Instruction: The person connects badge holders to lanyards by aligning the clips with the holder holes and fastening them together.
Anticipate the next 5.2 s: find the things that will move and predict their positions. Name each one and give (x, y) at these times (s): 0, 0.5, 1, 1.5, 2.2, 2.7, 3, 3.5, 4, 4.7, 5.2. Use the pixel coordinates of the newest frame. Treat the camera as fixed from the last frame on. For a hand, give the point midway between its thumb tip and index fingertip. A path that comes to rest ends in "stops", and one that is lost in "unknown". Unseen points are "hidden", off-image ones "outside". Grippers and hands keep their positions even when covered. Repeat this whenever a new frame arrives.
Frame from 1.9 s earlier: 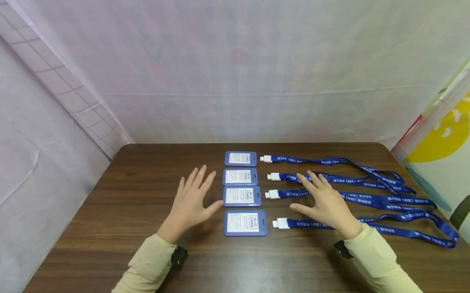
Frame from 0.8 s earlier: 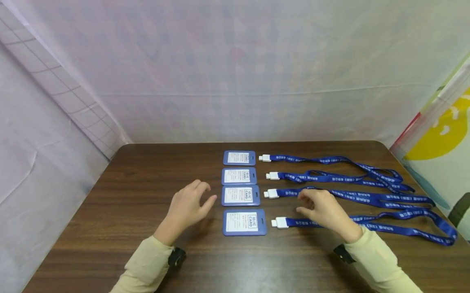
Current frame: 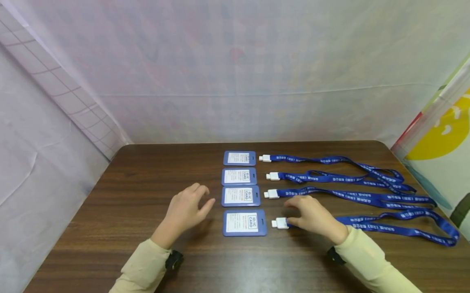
blue lanyard with white clip: (383, 228) (382, 228) (382, 228) (382, 229) (381, 228) (380, 228) (379, 228) (377, 228) (376, 227) stops
left hand: (209, 198) (211, 198) (218, 202) (227, 206) (235, 220) (233, 224) stops
right hand: (283, 213) (278, 220) (277, 224) (277, 224) (278, 225) (277, 224) (276, 224) (274, 223) (273, 223) stops

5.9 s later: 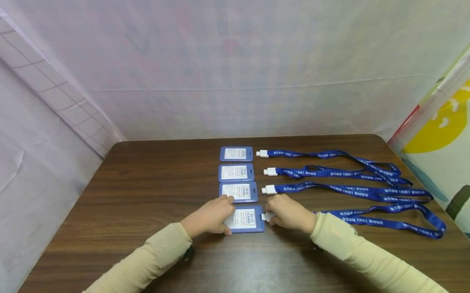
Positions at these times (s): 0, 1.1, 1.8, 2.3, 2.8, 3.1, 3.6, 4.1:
left hand: (228, 226) (228, 226) (227, 227) (228, 227) (228, 225) (235, 216) (231, 206) (223, 204)
right hand: (269, 220) (268, 220) (268, 220) (268, 219) (266, 219) (263, 217) (269, 212) (273, 209)

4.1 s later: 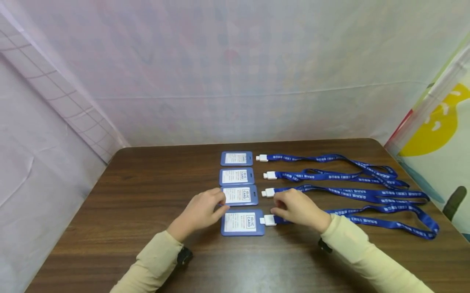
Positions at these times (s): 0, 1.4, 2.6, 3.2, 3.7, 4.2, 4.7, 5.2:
left hand: (224, 207) (225, 201) (231, 191) (234, 195) (232, 198) stops
right hand: (273, 210) (266, 194) (268, 194) (267, 194) (267, 195) (266, 195) (263, 195) (261, 195)

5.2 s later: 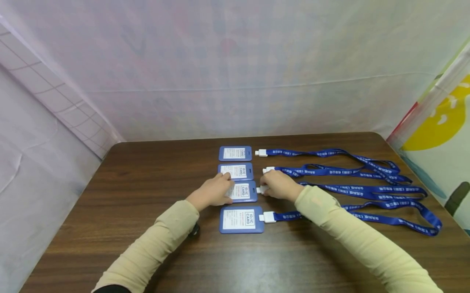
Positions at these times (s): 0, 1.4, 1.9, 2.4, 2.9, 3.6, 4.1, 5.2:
left hand: (231, 195) (231, 196) (230, 196) (231, 196) (231, 196) (230, 183) (226, 181) (220, 180)
right hand: (260, 191) (260, 192) (260, 191) (259, 191) (259, 191) (256, 189) (262, 187) (269, 173)

